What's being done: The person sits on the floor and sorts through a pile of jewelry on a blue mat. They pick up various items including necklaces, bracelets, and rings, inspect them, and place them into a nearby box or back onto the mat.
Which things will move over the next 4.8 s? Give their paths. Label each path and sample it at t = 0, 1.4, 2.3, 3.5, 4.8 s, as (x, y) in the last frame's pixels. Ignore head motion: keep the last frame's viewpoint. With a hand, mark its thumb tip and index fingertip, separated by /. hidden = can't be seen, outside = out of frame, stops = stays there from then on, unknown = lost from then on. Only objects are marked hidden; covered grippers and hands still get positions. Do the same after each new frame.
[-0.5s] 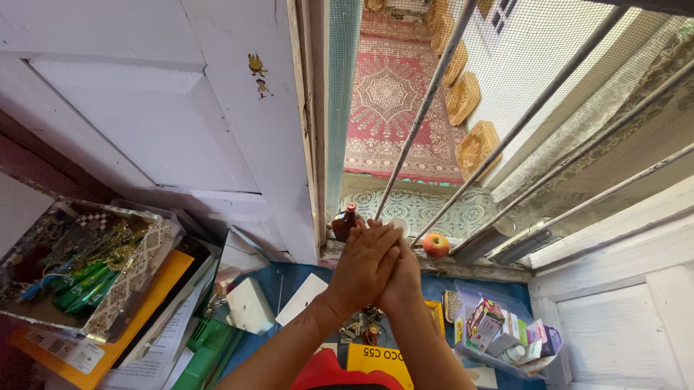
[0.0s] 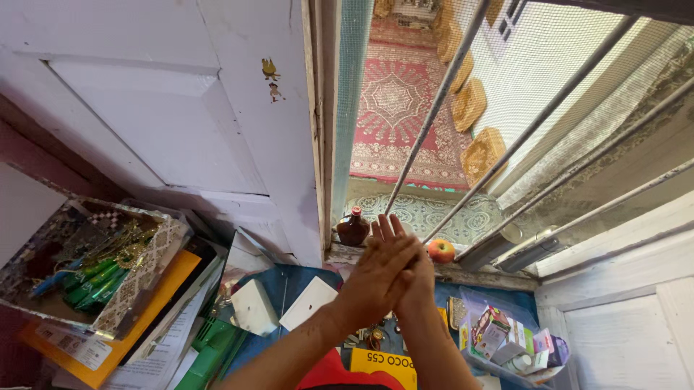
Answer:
bunch of dark gold chain jewelry: hidden (406, 257) (396, 253) (310, 278) hidden
left hand: (408, 272)/(417, 244) (398, 265)/(406, 245) (396, 277)/(392, 232) (308, 258)/(318, 253) (365, 271)/(359, 243)
right hand: (410, 236)/(392, 217) (414, 243)/(399, 218) (408, 239)/(378, 221) (304, 270)/(297, 256) (365, 244)/(341, 236)

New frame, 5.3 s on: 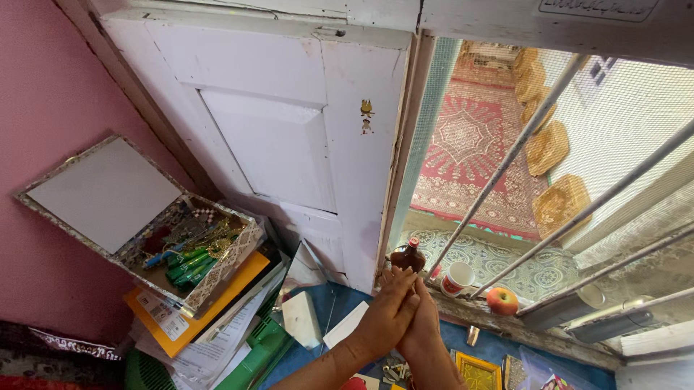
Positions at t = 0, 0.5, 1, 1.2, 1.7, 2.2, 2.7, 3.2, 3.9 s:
small metal hair clip: hidden hidden hidden hidden (210, 220) (405, 326) hidden hidden hidden
left hand: (413, 301)/(411, 277) (351, 270)/(352, 272) (191, 208)/(204, 210) (200, 219)/(201, 217) (210, 219)/(210, 214) (401, 331)/(402, 329) (371, 365)/(371, 357) (377, 365)/(382, 357) (397, 333)/(394, 329)
right hand: (420, 279)/(397, 268) (361, 289)/(353, 272) (337, 274)/(323, 276) (336, 267)/(321, 270) (343, 265)/(328, 266) (459, 348)/(448, 343) outside (420, 389)/outside (416, 342)/(408, 337)

